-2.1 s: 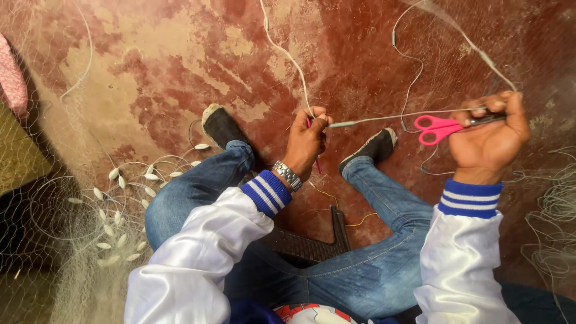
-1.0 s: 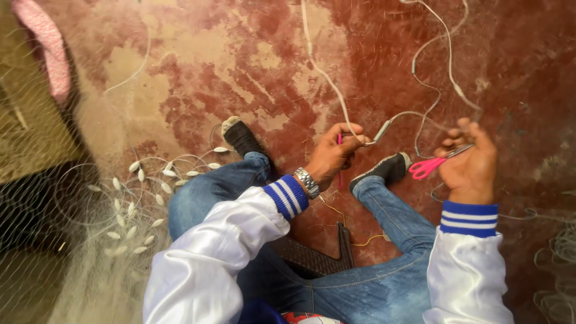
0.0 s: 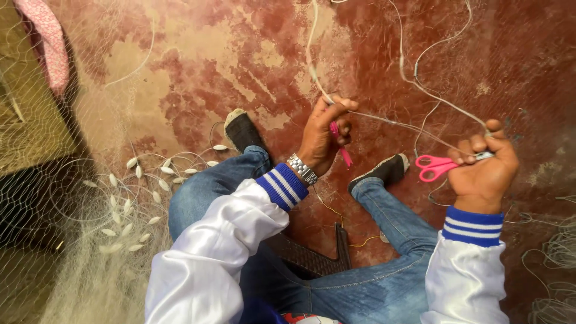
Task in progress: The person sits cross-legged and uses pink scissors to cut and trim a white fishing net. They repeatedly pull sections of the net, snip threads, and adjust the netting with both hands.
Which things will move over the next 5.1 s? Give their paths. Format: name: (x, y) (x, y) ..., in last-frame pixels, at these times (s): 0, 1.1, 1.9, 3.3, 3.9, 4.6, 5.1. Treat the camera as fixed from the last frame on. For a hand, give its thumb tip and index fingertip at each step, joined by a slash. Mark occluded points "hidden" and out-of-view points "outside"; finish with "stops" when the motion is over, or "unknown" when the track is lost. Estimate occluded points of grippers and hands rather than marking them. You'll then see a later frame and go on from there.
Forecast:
pink-handled scissors: (450, 164) (498, 192) (513, 173) (398, 205) (386, 274) (499, 313) (502, 309)
pink netting needle: (340, 144) (335, 169) (330, 170) (367, 183) (332, 207) (289, 309) (302, 296)
white fishing net with weighted cord: (389, 121) (415, 151) (421, 143) (368, 125) (385, 224) (424, 303) (397, 293)
left hand: (346, 104)/(340, 105) (338, 122)/(345, 134) (336, 132)/(335, 135) (407, 147)/(398, 141) (345, 172)/(335, 166) (298, 276)/(297, 274) (299, 264)/(297, 259)
right hand: (485, 140)/(490, 126) (530, 138)/(540, 145) (573, 158)/(570, 159) (401, 150)/(379, 155) (449, 248)/(418, 243) outside outside

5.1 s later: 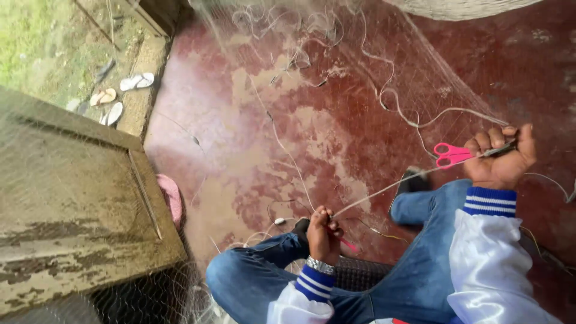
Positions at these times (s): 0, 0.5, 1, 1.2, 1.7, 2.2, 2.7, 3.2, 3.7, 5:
pink-handled scissors: (468, 154) (440, 175) (365, 225) (347, 217) (371, 202) (391, 200) (401, 196) (422, 191) (434, 188) (367, 208)
pink netting needle: (342, 239) (355, 236) (325, 213) (310, 202) (277, 176) (279, 182) (282, 180) (293, 190) stops
white fishing net with weighted cord: (392, 186) (376, 171) (354, 177) (341, 174) (317, 170) (323, 169) (329, 170) (336, 165) (337, 162) (325, 163)
left hand: (325, 211)/(322, 207) (347, 201)/(343, 199) (368, 194)/(367, 187) (361, 198)/(360, 186) (265, 147)/(269, 147) (258, 151)/(269, 158) (254, 155)/(271, 153) (273, 155)/(280, 160) (279, 156)/(285, 155) (299, 163)/(304, 157)
right hand: (527, 127)/(508, 136) (470, 139)/(458, 140) (396, 189)/(374, 192) (371, 186)/(355, 178) (416, 174)/(392, 174) (439, 172)/(421, 173) (437, 170)/(434, 169) (461, 164)/(459, 165) (479, 162)/(475, 165) (392, 172)/(373, 166)

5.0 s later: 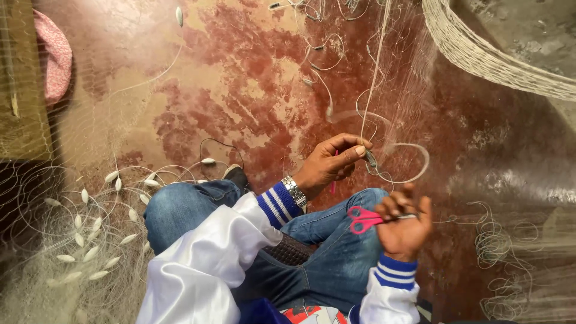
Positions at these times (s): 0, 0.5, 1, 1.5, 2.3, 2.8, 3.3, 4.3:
pink-handled scissors: (379, 219) (360, 202) (409, 215) (350, 199) (350, 196) (348, 198) (352, 194) (354, 191)
pink netting needle: (335, 176) (332, 160) (329, 145) (341, 163) hidden hidden (325, 159) hidden
white fishing net with weighted cord: (373, 160) (373, 160) (363, 152) (378, 159) (371, 147) (369, 150) (370, 150) (378, 148)
left hand: (364, 150)/(369, 145) (366, 154)/(370, 149) (349, 145)/(351, 139) (374, 162)/(375, 152) (359, 125)/(358, 116) (362, 134)/(362, 126) (362, 132)/(361, 124) (377, 162)/(375, 153)
right hand: (426, 199)/(409, 185) (414, 180)/(402, 166) (470, 205)/(469, 205) (397, 176)/(376, 161) (409, 182)/(394, 174) (387, 174)/(385, 170) (382, 170)/(384, 163) (376, 170)/(381, 166)

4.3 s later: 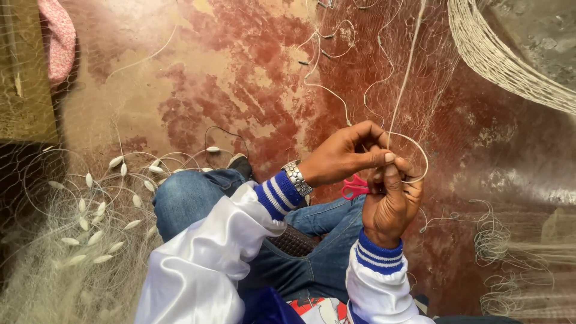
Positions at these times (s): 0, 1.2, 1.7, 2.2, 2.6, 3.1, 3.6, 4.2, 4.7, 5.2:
pink-handled scissors: (364, 187) (363, 194) (372, 198) (372, 197) (376, 171) (432, 138) (461, 140) (437, 142) (424, 159) (430, 166)
pink netting needle: hidden (337, 146) (335, 140) (338, 140) (369, 135) (394, 108) (425, 107) (413, 119) (424, 115) (418, 112)
white fishing net with weighted cord: (392, 144) (374, 142) (379, 145) (383, 142) (405, 127) (439, 104) (471, 109) (449, 112) (443, 116) (446, 122)
left hand: (393, 159)/(390, 149) (357, 112)/(355, 103) (363, 113)/(366, 102) (365, 114)/(366, 105) (392, 107)/(393, 96) (419, 90)/(419, 70) (453, 94)/(445, 84) (429, 93)/(421, 83) (427, 95)/(415, 83) (433, 102)/(422, 88)
right hand: (388, 167)/(394, 163) (409, 181)/(414, 174) (426, 181)/(432, 172) (432, 183)/(436, 165) (433, 151)/(435, 124) (488, 139)/(489, 135) (500, 161)/(513, 157) (462, 156)/(468, 150) (456, 165)/(444, 163) (457, 181)/(445, 179)

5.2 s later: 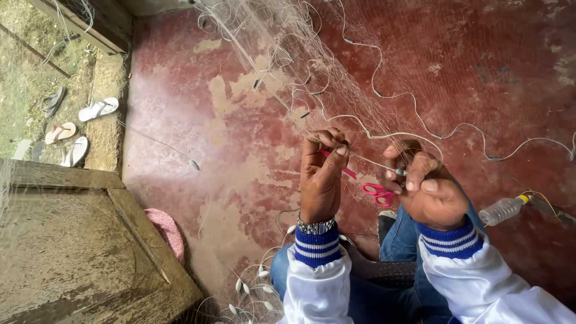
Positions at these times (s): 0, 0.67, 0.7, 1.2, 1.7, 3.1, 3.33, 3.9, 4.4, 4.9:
pink-handled scissors: (391, 192) (395, 192) (395, 192) (394, 193) (381, 193) (455, 195) (438, 190) (379, 175) (377, 176) (374, 181)
pink netting needle: (338, 164) (338, 168) (338, 168) (341, 169) (346, 170) (339, 174) (338, 173) (334, 178) (334, 181) (332, 184)
white fishing net with weighted cord: (369, 151) (372, 153) (372, 153) (373, 152) (366, 153) (350, 160) (350, 160) (346, 167) stops
left hand: (343, 148)/(327, 146) (356, 155)/(336, 142) (357, 156)/(336, 142) (352, 152)/(329, 142) (341, 152)/(321, 143) (337, 155)/(317, 154) (339, 152)/(318, 149) (332, 158)/(314, 155) (335, 161)/(315, 158) (336, 163)/(318, 160)
right hand: (425, 190)/(415, 192) (435, 190)/(422, 192) (435, 190)/(423, 191) (430, 182)/(411, 178) (409, 176)/(392, 158) (452, 169)/(450, 171) (419, 178)/(419, 179) (360, 173)/(357, 166) (361, 178)/(360, 170) (356, 180)/(356, 172)

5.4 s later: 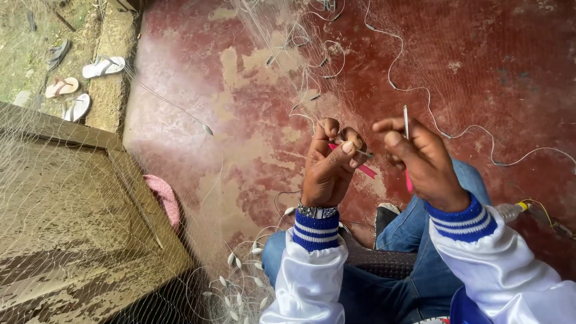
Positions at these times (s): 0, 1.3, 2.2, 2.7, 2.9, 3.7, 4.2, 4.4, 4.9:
pink-handled scissors: (408, 153) (419, 127) (421, 122) (423, 124) (422, 122) (396, 158) (391, 157) (392, 152) (388, 152)
white fishing net with weighted cord: (364, 151) (363, 131) (365, 137) (367, 130) (366, 131) (360, 128) stops
left hand: (352, 145)/(333, 134) (331, 128)/(334, 123) (332, 127)/(336, 126) (333, 126)/(337, 129) (333, 126)/(337, 128) (330, 129)/(334, 129) (335, 130)/(337, 130) stops
right hand: (391, 136)/(377, 127) (393, 111)/(388, 112) (396, 107)/(391, 106) (398, 109)/(392, 108) (395, 105)/(390, 105) (379, 155)/(373, 148) (373, 153)/(364, 143) (374, 153)/(370, 144) (376, 150)/(369, 139)

